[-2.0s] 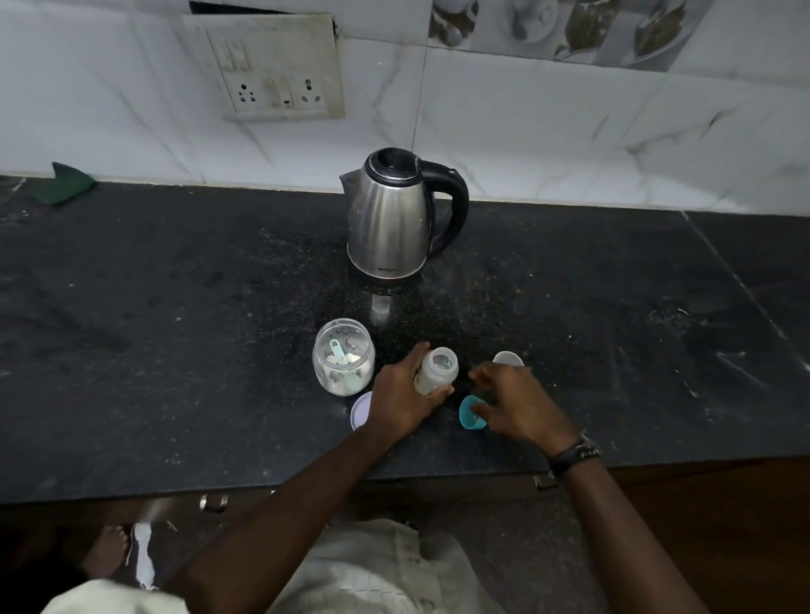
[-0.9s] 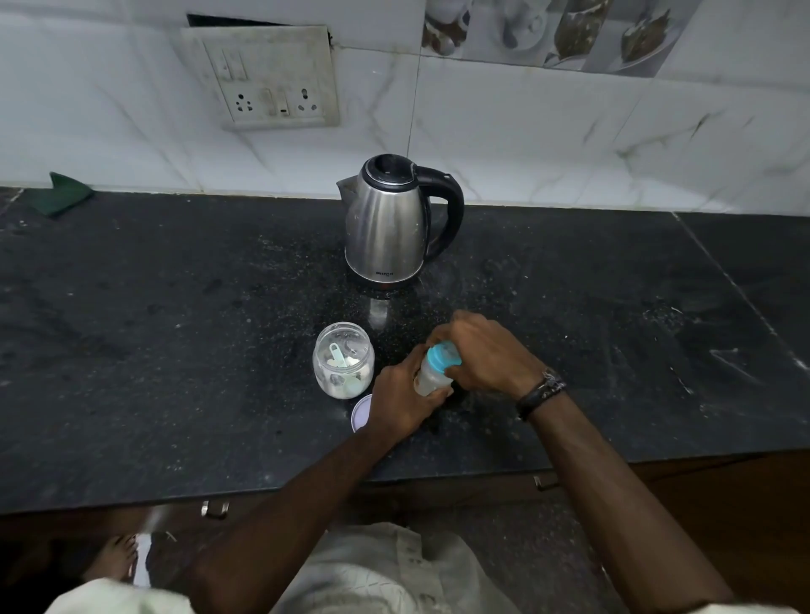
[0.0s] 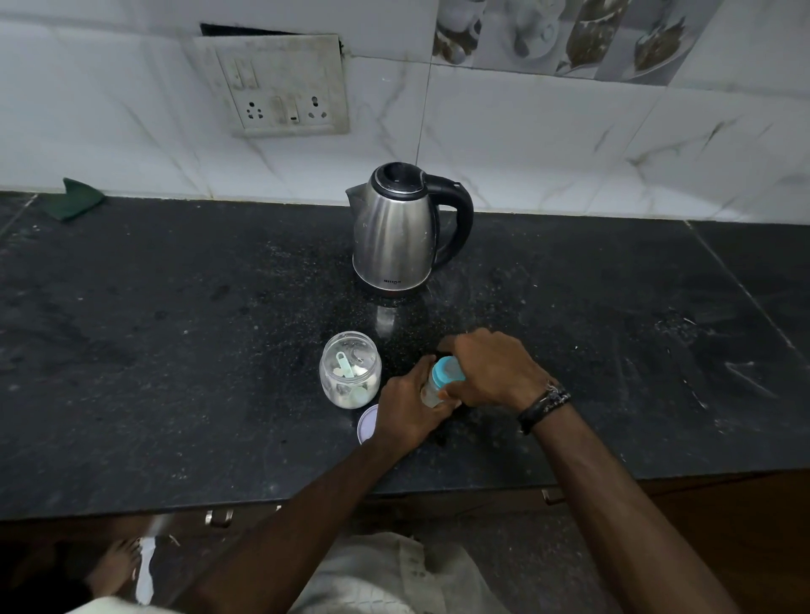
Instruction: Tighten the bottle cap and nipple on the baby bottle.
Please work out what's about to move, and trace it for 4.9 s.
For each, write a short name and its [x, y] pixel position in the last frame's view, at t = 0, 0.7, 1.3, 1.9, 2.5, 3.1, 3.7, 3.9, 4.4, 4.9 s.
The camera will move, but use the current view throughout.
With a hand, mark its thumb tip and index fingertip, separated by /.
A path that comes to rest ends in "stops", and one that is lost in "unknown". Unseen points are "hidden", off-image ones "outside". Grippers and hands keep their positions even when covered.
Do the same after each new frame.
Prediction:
clear dome bottle cap: [521, 374] [521, 374] [521, 374] [521, 374] [506, 375] [479, 334] [449, 364] stops
left hand: [459, 397]/[440, 361] [462, 397]/[441, 364] [459, 394]/[440, 362] [455, 391]/[438, 365] [462, 398]/[437, 359] [462, 398]/[436, 360] [460, 395]/[437, 360] [462, 396]/[439, 364] [446, 406]/[425, 345] [338, 350]/[325, 309]
right hand: [437, 389]/[450, 354] [431, 352]/[468, 352] [433, 375]/[466, 365] [426, 364]/[468, 381] [489, 386]/[515, 368] [464, 350]/[481, 318] [446, 384]/[440, 344] [443, 386]/[439, 352] [438, 393]/[445, 336] [433, 405]/[448, 355]

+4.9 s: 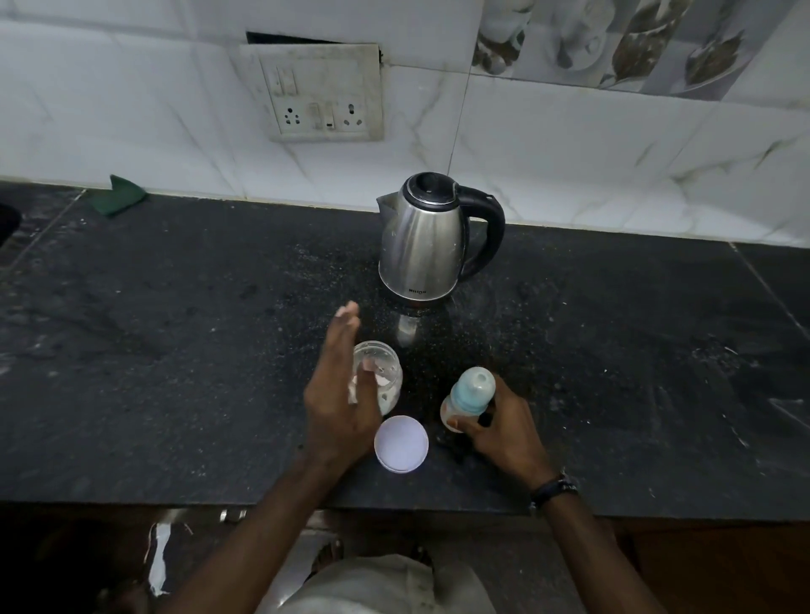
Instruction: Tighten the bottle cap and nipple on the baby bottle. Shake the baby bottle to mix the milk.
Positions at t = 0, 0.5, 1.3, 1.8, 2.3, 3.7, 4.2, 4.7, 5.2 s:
clear baby bottle: [459, 409] [482, 390] [483, 369] [496, 365] [490, 354] [493, 336] [482, 355] [485, 334] [485, 339]
teal screw ring with nipple: [470, 398] [488, 364] [486, 333] [499, 326] [497, 315] [503, 298] [487, 314] [491, 298] [493, 296]
clear dome bottle cap: [477, 382] [495, 342] [487, 309] [501, 302] [501, 290] [509, 274] [490, 290] [493, 273] [498, 273]
left hand: [361, 361]/[351, 319] [301, 386]/[288, 371] stops
right hand: [453, 421]/[472, 371] [463, 375]/[484, 358] [457, 346]/[489, 342] [463, 350]/[499, 339] [466, 346]/[492, 327] [474, 322]/[492, 307] [463, 342]/[478, 326] [460, 325]/[482, 312] [468, 325]/[486, 309]

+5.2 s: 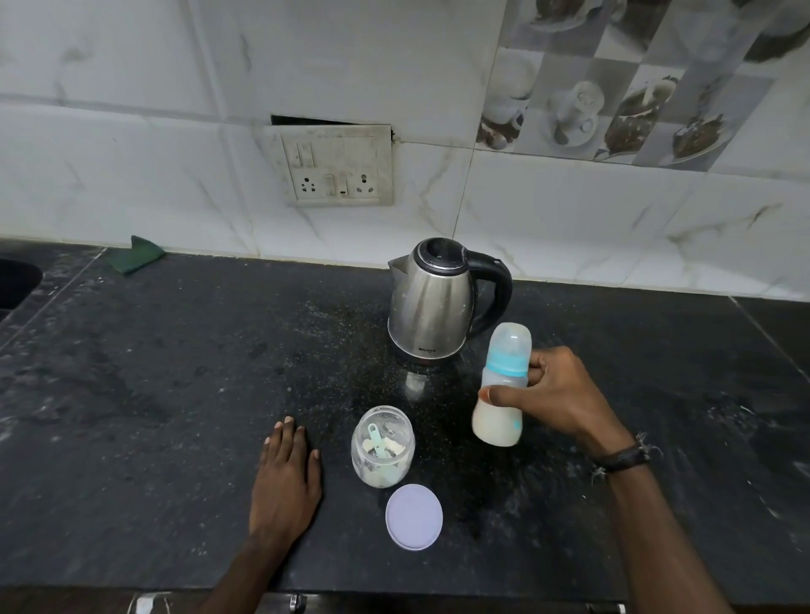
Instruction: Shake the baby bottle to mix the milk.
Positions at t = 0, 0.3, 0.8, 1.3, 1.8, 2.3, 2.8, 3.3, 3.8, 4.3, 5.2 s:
clear baby bottle: [501, 408] [509, 416] [496, 400] [502, 404] [510, 393] [499, 405] [483, 406] [491, 388] [508, 392] [506, 406] [516, 402]
teal screw ring with nipple: [508, 363] [505, 376] [506, 359] [510, 365] [533, 348] [521, 359] [504, 358] [523, 345] [525, 348] [518, 361] [525, 361]
clear dome bottle cap: [511, 341] [502, 352] [511, 337] [515, 341] [545, 328] [530, 337] [515, 337] [538, 326] [533, 325] [524, 336] [529, 336]
right hand: [484, 394]/[501, 375] [481, 403]/[502, 387] [477, 389]/[493, 375] [487, 397]/[495, 374] [536, 368]/[516, 356] [508, 373]/[504, 364] [490, 375]/[489, 364] [498, 363]/[497, 350] [502, 378]/[507, 354] [500, 388]/[504, 362] [499, 391]/[508, 368]

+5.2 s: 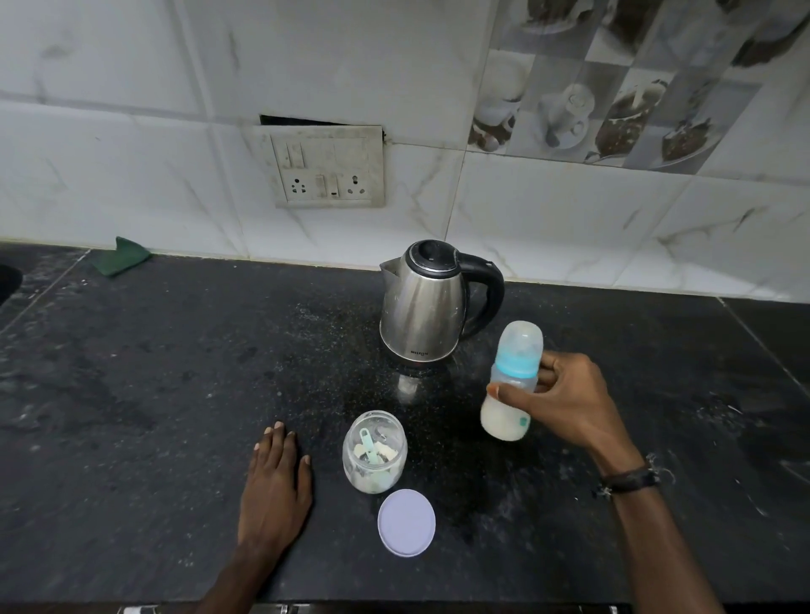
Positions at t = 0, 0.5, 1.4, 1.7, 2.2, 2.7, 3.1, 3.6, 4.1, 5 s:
clear baby bottle: [509, 406] [502, 413] [510, 403] [502, 400] [502, 404] [494, 411] [499, 400] [495, 409] [508, 393] [501, 361]
teal screw ring with nipple: [518, 365] [509, 368] [520, 360] [511, 359] [514, 361] [505, 365] [511, 360] [505, 365] [516, 352] [535, 324]
clear dome bottle cap: [521, 339] [513, 343] [523, 336] [516, 334] [520, 336] [511, 340] [517, 335] [510, 340] [521, 327] [555, 307]
right hand: [492, 395]/[500, 372] [489, 397]/[494, 372] [490, 385]/[502, 364] [490, 386]/[499, 358] [485, 388]/[498, 366] [483, 391]/[490, 367] [487, 389]/[497, 361] [480, 392]/[491, 368] [488, 377]/[504, 353] [506, 343]/[510, 331]

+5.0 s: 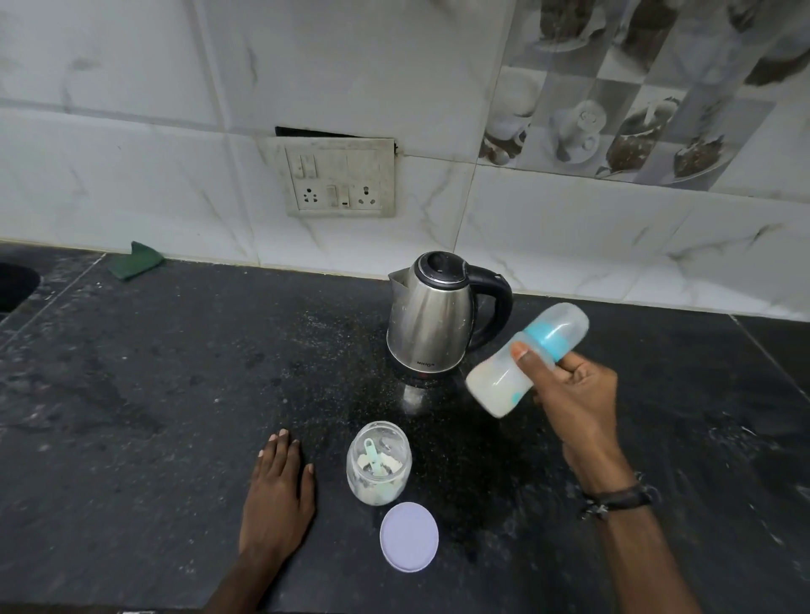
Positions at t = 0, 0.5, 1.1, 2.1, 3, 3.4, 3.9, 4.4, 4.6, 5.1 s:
clear baby bottle: [509, 376] [497, 412] [491, 401] [521, 414] [509, 409] [510, 419] [521, 428] [509, 424] [511, 424] [515, 421]
teal screw ring with nipple: [544, 339] [509, 367] [513, 362] [526, 369] [522, 368] [520, 372] stops
clear dome bottle cap: [564, 323] [515, 343] [524, 339] [529, 344] [529, 343] [525, 346] stops
right hand: [514, 358]/[519, 346] [488, 389]/[498, 366] [484, 395]/[495, 365] [499, 397]/[515, 375] [492, 396]/[507, 367] [494, 400]/[506, 375] [499, 411]/[509, 385] [491, 402]/[509, 388] [491, 399]/[512, 391] [495, 400]/[510, 380]

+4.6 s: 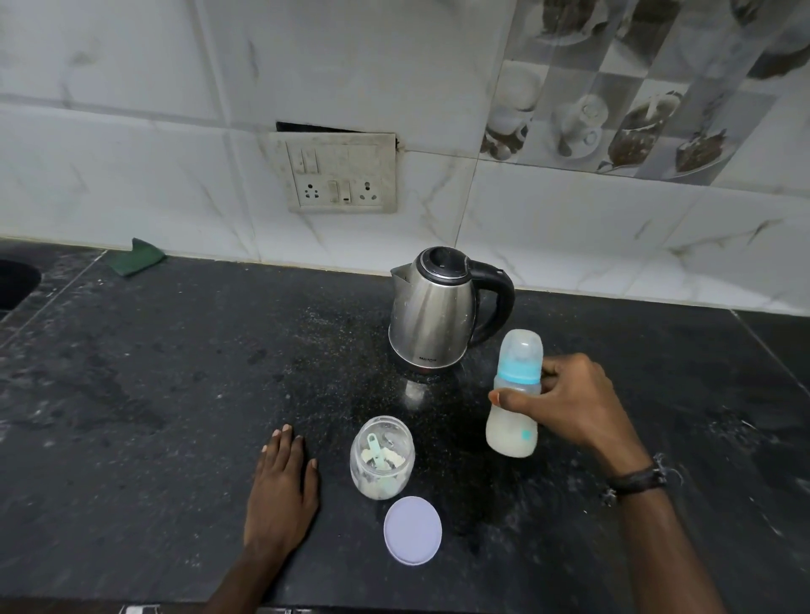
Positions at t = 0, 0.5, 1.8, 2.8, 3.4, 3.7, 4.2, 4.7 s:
clear baby bottle: [514, 418] [518, 414] [521, 404] [517, 408] [514, 399] [514, 393] [516, 415] [513, 416]
teal screw ring with nipple: [519, 372] [524, 370] [527, 366] [525, 365] [520, 366] [525, 356] [516, 376] [520, 375]
clear dome bottle cap: [521, 348] [526, 346] [530, 340] [529, 340] [525, 342] [531, 332] [517, 351] [522, 349]
right hand: [494, 393]/[514, 385] [498, 393]/[513, 374] [501, 388]/[521, 366] [499, 388]/[514, 368] [496, 392]/[512, 364] [497, 383]/[511, 358] [492, 400]/[509, 374] [495, 398]/[513, 382]

